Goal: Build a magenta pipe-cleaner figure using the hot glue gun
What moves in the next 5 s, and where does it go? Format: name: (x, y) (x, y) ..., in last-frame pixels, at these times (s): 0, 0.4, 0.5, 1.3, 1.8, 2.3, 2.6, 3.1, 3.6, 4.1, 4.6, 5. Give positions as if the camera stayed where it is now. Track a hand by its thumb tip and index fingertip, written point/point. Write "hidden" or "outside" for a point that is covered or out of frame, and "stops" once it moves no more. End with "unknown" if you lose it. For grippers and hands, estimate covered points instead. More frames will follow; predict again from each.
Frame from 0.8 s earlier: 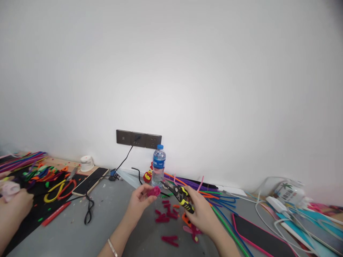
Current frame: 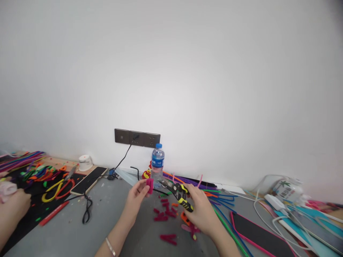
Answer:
black and yellow pliers: (180, 193) (202, 191) (201, 193) (198, 194) (203, 202) stops
coiled magenta pipe-cleaner body: (150, 186) (152, 187) (154, 188) (155, 196) (154, 196) (153, 197) (154, 197) (152, 197) (157, 206) (162, 203) (158, 194) (162, 197)
bent magenta pipe-cleaner piece: (170, 213) (170, 213) (170, 213) (170, 213) (170, 215) (166, 228) (168, 235) stops
left hand: (149, 186)/(149, 181) (154, 191)/(152, 185) (155, 191)/(154, 185) (153, 188)/(157, 193) (154, 189)/(154, 190) (154, 189)/(153, 193) (154, 189)/(153, 193) (158, 195)/(152, 197) (165, 213)/(158, 205) (163, 208)/(162, 200) (159, 195)/(158, 188) (162, 201)/(160, 192)
right hand: (190, 207)/(182, 186) (203, 200)/(207, 193) (201, 200)/(205, 194) (193, 193)/(196, 187) (173, 216)/(171, 217) (166, 229)/(165, 229) (168, 219)/(164, 219) (171, 219)/(170, 221) (163, 214)/(158, 205) (166, 209)/(159, 198) (166, 208)/(163, 198) (166, 204)/(164, 198)

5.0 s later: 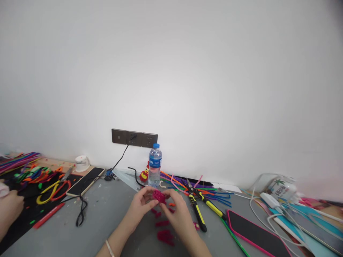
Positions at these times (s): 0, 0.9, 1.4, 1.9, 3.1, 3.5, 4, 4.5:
right hand: (163, 204)/(161, 197) (161, 202)/(158, 195) (162, 197)/(158, 208) (158, 200)/(155, 210) (159, 201)/(154, 208) (160, 198)/(154, 209) (159, 202)/(160, 198) (164, 201)/(160, 198)

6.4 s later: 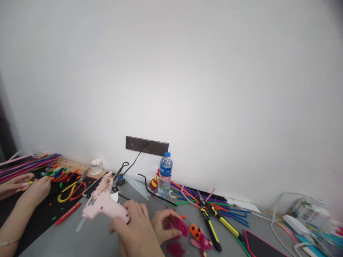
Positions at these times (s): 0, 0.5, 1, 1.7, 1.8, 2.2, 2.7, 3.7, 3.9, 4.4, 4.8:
coiled magenta pipe-cleaner body: hidden hidden (163, 201) (158, 194) (157, 194) (156, 193) (157, 194) (157, 193) (157, 192) (158, 194) (159, 194)
pink hot glue gun: (104, 202) (140, 197) (178, 191) (187, 204) (185, 205) (182, 205) (180, 207) (183, 205) (184, 204) (183, 206) (182, 207)

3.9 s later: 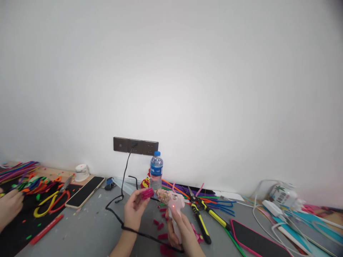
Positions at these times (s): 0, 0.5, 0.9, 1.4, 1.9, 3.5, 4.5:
coiled magenta pipe-cleaner body: (147, 193) (148, 195) (148, 196) (148, 196) (148, 195) (156, 202) (154, 199)
pink hot glue gun: (174, 203) (173, 205) (172, 206) (174, 204) (177, 203) (75, 237) (73, 238)
left hand: (149, 198)/(146, 191) (151, 200)/(148, 192) (152, 201)/(149, 193) (151, 199)/(148, 191) (150, 199)/(146, 192) (158, 205)/(155, 199) (154, 200)/(152, 196)
right hand: (174, 208)/(165, 216) (173, 212)/(163, 217) (172, 213)/(164, 220) (174, 209)/(166, 217) (177, 208)/(167, 212) outside/(93, 248) (170, 208)/(173, 214)

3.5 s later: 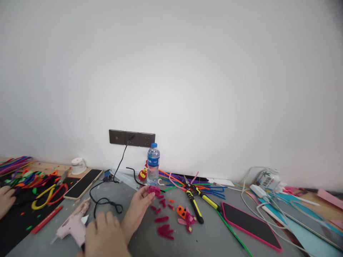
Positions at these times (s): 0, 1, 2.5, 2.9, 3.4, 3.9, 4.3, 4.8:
coiled magenta pipe-cleaner body: (154, 190) (151, 187) (155, 206) (155, 212) (154, 210) (155, 215) (154, 223) (154, 224)
short magenta pipe cleaner: hidden (168, 194) (172, 188) (167, 193) (169, 199) (169, 203) (166, 209) (167, 210)
left hand: (155, 192)/(152, 187) (152, 188)/(150, 185) (157, 204)/(150, 203) (157, 207)/(152, 206) (155, 207)/(152, 206) (157, 212)/(155, 210) (146, 198)/(144, 198) (147, 191)/(145, 193)
right hand: (87, 253)/(94, 233) (167, 194)/(169, 200) (171, 186)/(174, 191) (166, 192)/(165, 189) (163, 206)/(161, 200) (159, 217)/(158, 211) (161, 224)/(158, 218) (171, 222)/(160, 214)

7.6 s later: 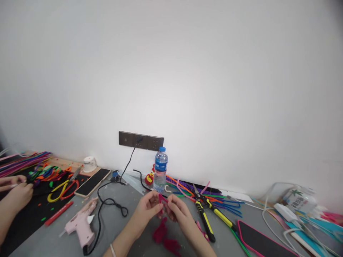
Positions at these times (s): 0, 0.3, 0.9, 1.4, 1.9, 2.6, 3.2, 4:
short magenta pipe cleaner: (163, 199) (170, 202) (169, 203) (170, 201) (166, 199) (163, 204) (162, 203) (166, 221)
left hand: (165, 203)/(163, 202) (168, 211)/(166, 210) (170, 221)/(169, 221) (164, 201)/(163, 214) (162, 198)/(162, 200) (161, 204)/(162, 208) (162, 202)/(158, 208) (166, 225)/(165, 226)
right hand: (167, 200)/(169, 207) (177, 192)/(177, 200) (178, 192)/(176, 200) (187, 189)/(186, 196) (168, 200)/(168, 195) (166, 204)/(163, 209) (166, 204)/(165, 210) (169, 218)/(165, 225)

